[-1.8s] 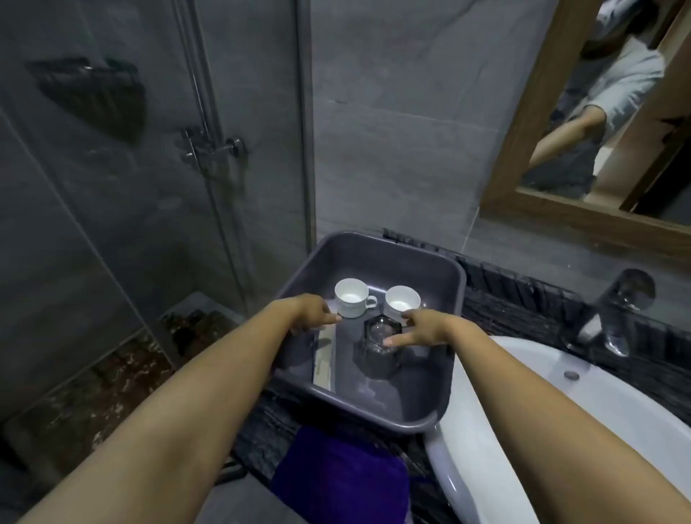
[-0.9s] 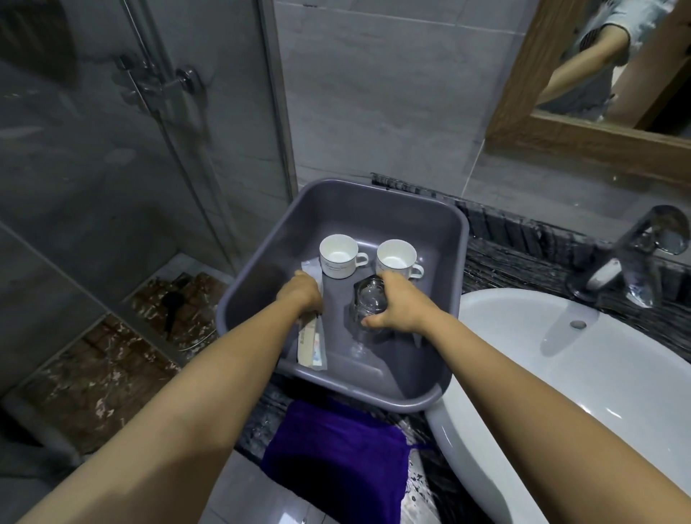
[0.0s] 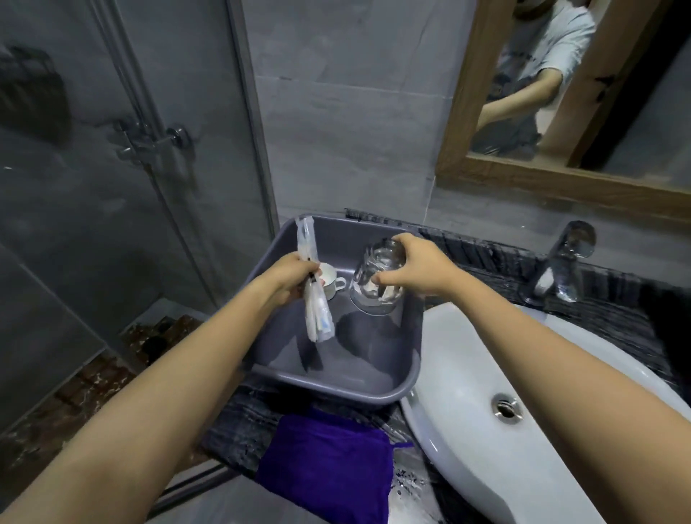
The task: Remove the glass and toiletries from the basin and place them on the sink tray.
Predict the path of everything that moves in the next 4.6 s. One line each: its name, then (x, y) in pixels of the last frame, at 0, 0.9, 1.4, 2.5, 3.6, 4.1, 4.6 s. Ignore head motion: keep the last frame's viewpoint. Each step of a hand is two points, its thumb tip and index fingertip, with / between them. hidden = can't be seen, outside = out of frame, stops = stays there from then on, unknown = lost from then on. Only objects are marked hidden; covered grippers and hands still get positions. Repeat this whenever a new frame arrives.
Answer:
clear faceted drinking glass: (378, 277) outside outside outside outside stops
wrapped toothbrush packet: (317, 282) (658, 279) outside outside outside outside outside
wrapped cream comb packet: (311, 282) (658, 277) outside hidden hidden hidden hidden
left hand: (317, 266)/(320, 264) (663, 264)/(668, 267) outside outside outside outside outside
right hand: (372, 279)/(388, 248) outside outside outside outside outside outside

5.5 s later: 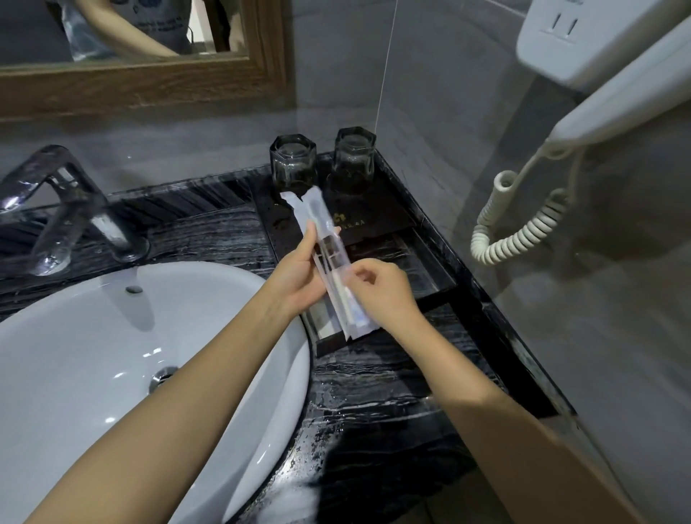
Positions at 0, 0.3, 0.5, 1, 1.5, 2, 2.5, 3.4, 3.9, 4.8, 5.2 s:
wrapped toothbrush packet: (336, 259) (340, 261) (361, 256) (393, 276) (382, 271) (385, 272) (377, 253) stops
wrapped cream comb packet: (323, 266) (316, 271) (310, 264) (284, 250) (289, 257) (300, 259) (325, 242) (357, 279) (350, 283) (350, 276) (350, 276)
dark amenity box drawer: (389, 318) (389, 318) (389, 318) (389, 318) (389, 318) (389, 318) (389, 318) (389, 318) (389, 318) (388, 316) (380, 296)
left hand: (313, 223)/(344, 234) (329, 236)/(335, 242) (318, 229)/(333, 232) (280, 213)/(296, 218) (288, 222)/(303, 225) (299, 223)/(312, 227) (311, 213)/(326, 209) (313, 258)/(297, 224) (312, 258)/(295, 224) (312, 251)/(304, 222) (311, 250)/(303, 222)
right hand: (347, 272)/(340, 275) (349, 264)/(343, 269) (371, 258)/(364, 261) (397, 275)/(399, 279) (394, 271)/(393, 273) (403, 276)/(404, 273) (340, 263)/(337, 261) (363, 277)/(366, 278) (367, 293)/(369, 286) (387, 318)/(401, 315) (380, 296)/(391, 290)

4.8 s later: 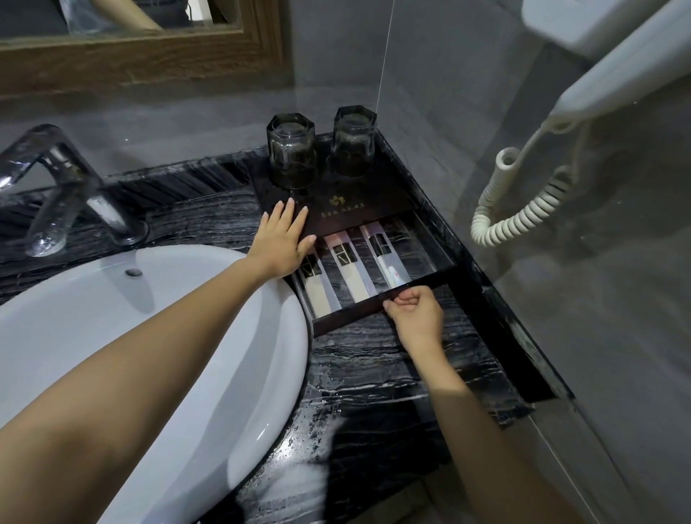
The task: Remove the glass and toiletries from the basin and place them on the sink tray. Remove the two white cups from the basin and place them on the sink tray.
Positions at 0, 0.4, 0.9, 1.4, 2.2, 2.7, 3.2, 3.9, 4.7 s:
dark amenity box drawer: (387, 299) (379, 280) (359, 243) (353, 237) stops
left hand: (311, 234)/(302, 205) (310, 233)/(302, 205) (316, 235)/(303, 206) (318, 238)/(302, 204) (281, 261)/(269, 229) (45, 285)/(66, 266) outside outside outside
right hand: (386, 301)/(399, 298) (379, 280)/(390, 274) (358, 249)/(368, 244) (351, 241)/(362, 237) (322, 273)/(349, 244) (90, 293)/(140, 278) outside outside outside

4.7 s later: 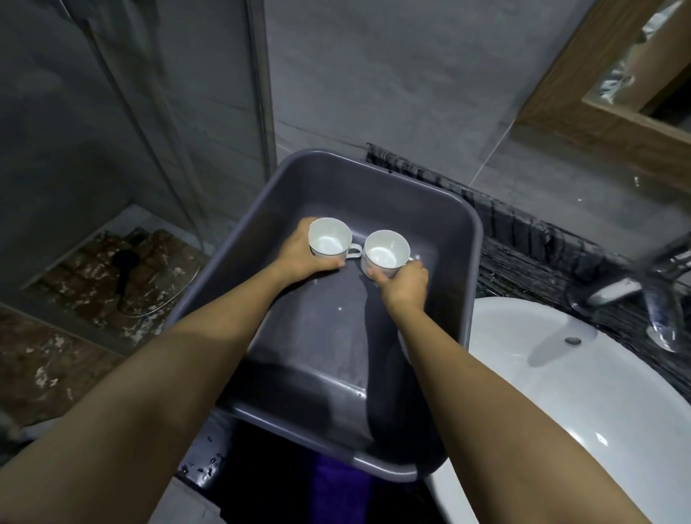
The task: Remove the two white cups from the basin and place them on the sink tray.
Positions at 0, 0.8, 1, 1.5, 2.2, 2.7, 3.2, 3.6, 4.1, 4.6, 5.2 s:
white cup with handle: (329, 240) (328, 247) (349, 239) (548, 229) outside outside outside outside outside outside outside
white cup with handle: (385, 253) (391, 250) (430, 225) outside outside outside outside outside outside outside outside
left hand: (344, 264)/(324, 224) (351, 262)/(323, 229) (374, 256)/(344, 219) (549, 246)/(545, 208) outside outside outside outside outside outside outside
right hand: (370, 266)/(406, 261) (403, 249)/(404, 265) (445, 226)/(444, 247) outside outside outside outside outside outside outside outside

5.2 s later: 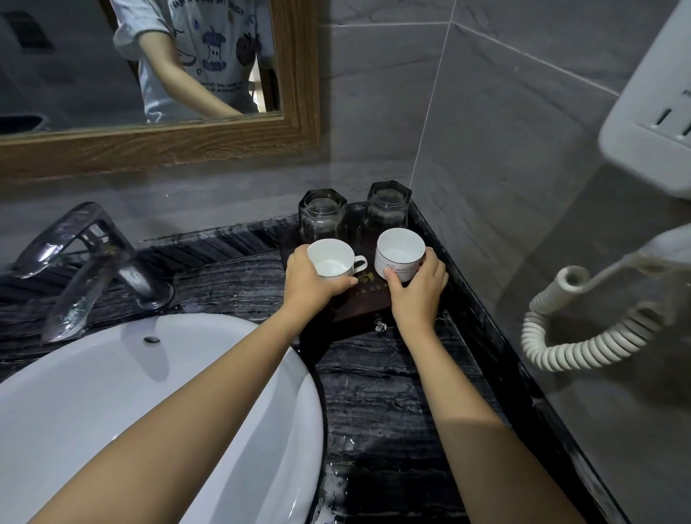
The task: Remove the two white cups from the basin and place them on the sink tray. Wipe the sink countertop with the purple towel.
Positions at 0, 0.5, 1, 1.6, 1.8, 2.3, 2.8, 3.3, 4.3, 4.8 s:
left hand: (357, 279)/(318, 248) (354, 284)/(319, 248) (352, 281)/(321, 249) (352, 283)/(320, 250) (349, 280)/(318, 250) (347, 286)/(319, 253) (299, 318)/(289, 287) outside/(28, 428) outside outside
right hand: (387, 268)/(427, 247) (387, 268)/(423, 246) (386, 265)/(422, 242) (380, 263)/(425, 240) (379, 263)/(420, 241) (387, 270)/(429, 244) (349, 329)/(370, 302) (77, 463)/(115, 428) outside outside

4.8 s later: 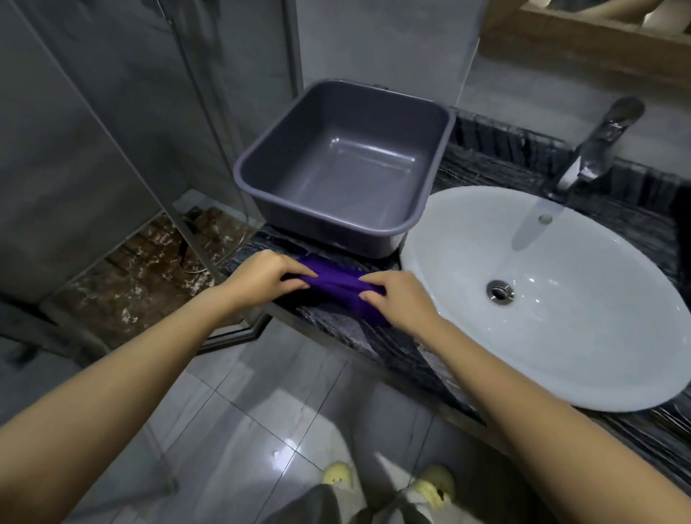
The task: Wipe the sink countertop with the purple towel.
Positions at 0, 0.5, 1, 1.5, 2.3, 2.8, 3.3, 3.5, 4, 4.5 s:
purple towel: (339, 287) (497, 305) outside outside outside outside outside outside outside outside
left hand: (309, 284)/(316, 272) (451, 266)/(455, 263) outside outside outside outside outside outside outside/(682, 354) (657, 413)/(635, 371)
right hand: (361, 291)/(356, 275) (535, 293)/(518, 283) outside outside outside outside outside outside outside outside

